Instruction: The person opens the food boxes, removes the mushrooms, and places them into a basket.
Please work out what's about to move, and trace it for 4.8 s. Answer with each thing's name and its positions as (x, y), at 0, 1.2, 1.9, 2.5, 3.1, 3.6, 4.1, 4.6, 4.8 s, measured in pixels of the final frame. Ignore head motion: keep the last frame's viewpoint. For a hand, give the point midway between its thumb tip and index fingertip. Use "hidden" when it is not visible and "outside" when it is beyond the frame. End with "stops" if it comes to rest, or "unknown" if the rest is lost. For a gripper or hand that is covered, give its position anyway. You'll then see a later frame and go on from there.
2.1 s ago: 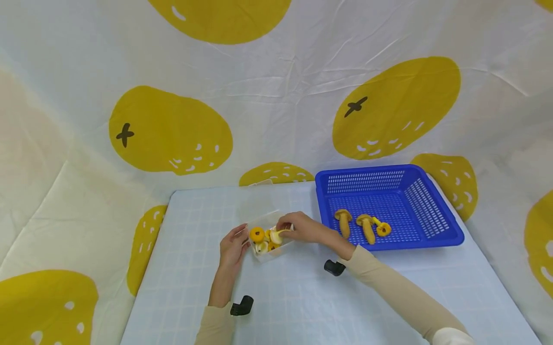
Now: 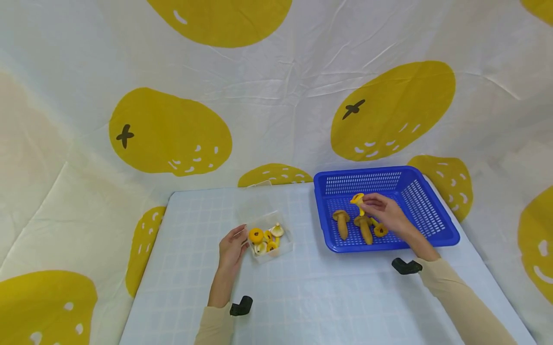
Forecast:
small yellow mushroom: (359, 202) (379, 213) hidden hidden (389, 215) stops
right hand: (363, 203) (385, 217) (381, 215) (361, 208) (333, 203) (309, 204) (284, 212) (263, 226) (260, 230)

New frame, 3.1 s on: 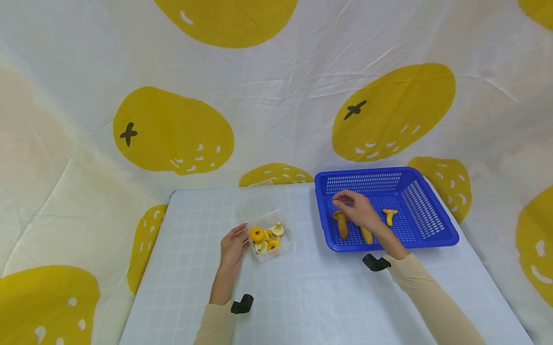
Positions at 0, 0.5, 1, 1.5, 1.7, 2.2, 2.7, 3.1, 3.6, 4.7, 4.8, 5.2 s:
small yellow mushroom: (257, 235) (257, 235) (257, 235) (257, 235) (257, 235) (257, 234) (262, 234) (275, 226) (295, 216) (344, 211) (347, 213) (351, 223)
right hand: (334, 202) (310, 203) (285, 211) (265, 225) (261, 229) (256, 233) (262, 231) (277, 223) (298, 215) (350, 211) (354, 213) (356, 222)

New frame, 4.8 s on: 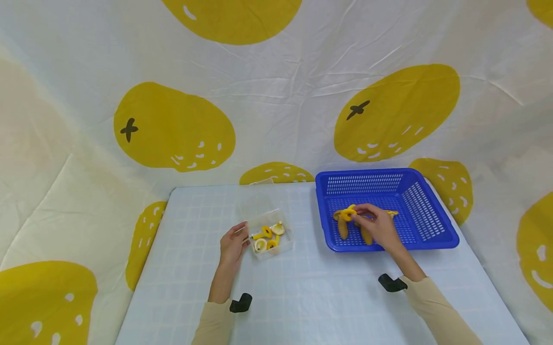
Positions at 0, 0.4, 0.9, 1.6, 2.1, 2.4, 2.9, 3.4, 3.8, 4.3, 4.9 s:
right hand: (355, 214) (357, 222) (354, 227) (337, 214) (315, 211) (303, 214) (283, 220) (270, 226) (267, 236) (269, 236) (272, 234)

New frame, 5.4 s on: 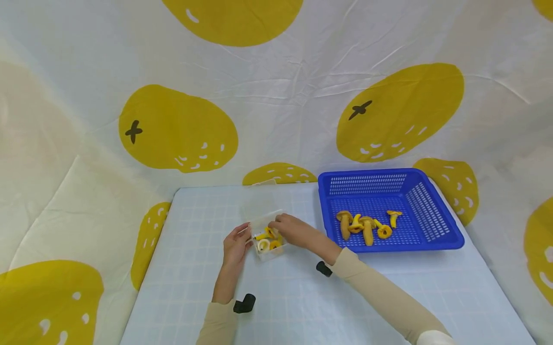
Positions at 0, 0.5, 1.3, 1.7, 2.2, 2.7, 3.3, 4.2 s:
small yellow mushroom: (276, 232) (283, 226) (315, 213) (339, 208) (362, 204) (382, 211) (378, 215) (379, 215)
right hand: (272, 232) (282, 227) (319, 215) (344, 209) (368, 205) (386, 212) (382, 215) (340, 208)

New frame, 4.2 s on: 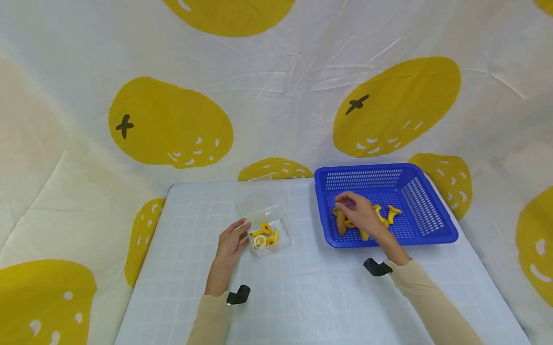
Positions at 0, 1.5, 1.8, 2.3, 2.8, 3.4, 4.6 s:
small yellow mushroom with pale underside: (260, 241) (260, 241) (260, 241) (259, 241) (260, 239) (268, 229) (305, 203)
right hand: (337, 204) (263, 233) (258, 240) (255, 246) (256, 245) (261, 222) (309, 192)

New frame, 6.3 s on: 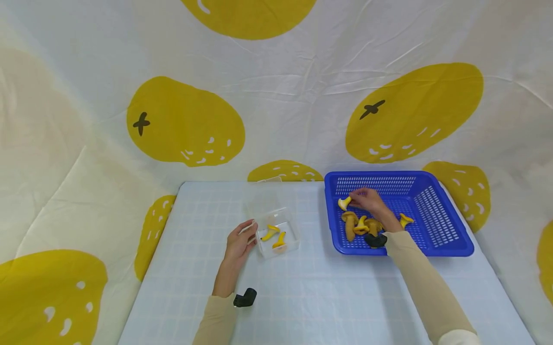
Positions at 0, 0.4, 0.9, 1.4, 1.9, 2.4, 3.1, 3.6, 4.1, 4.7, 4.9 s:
small yellow mushroom: (280, 241) (280, 241) (280, 241) (280, 241) (280, 241) (280, 241) (274, 242) (284, 227) (308, 206) (343, 191) (350, 191)
right hand: (352, 195) (354, 196) (346, 196) (327, 197) (292, 214) (275, 234) (272, 243) (285, 225) (312, 204) (347, 188) (355, 188)

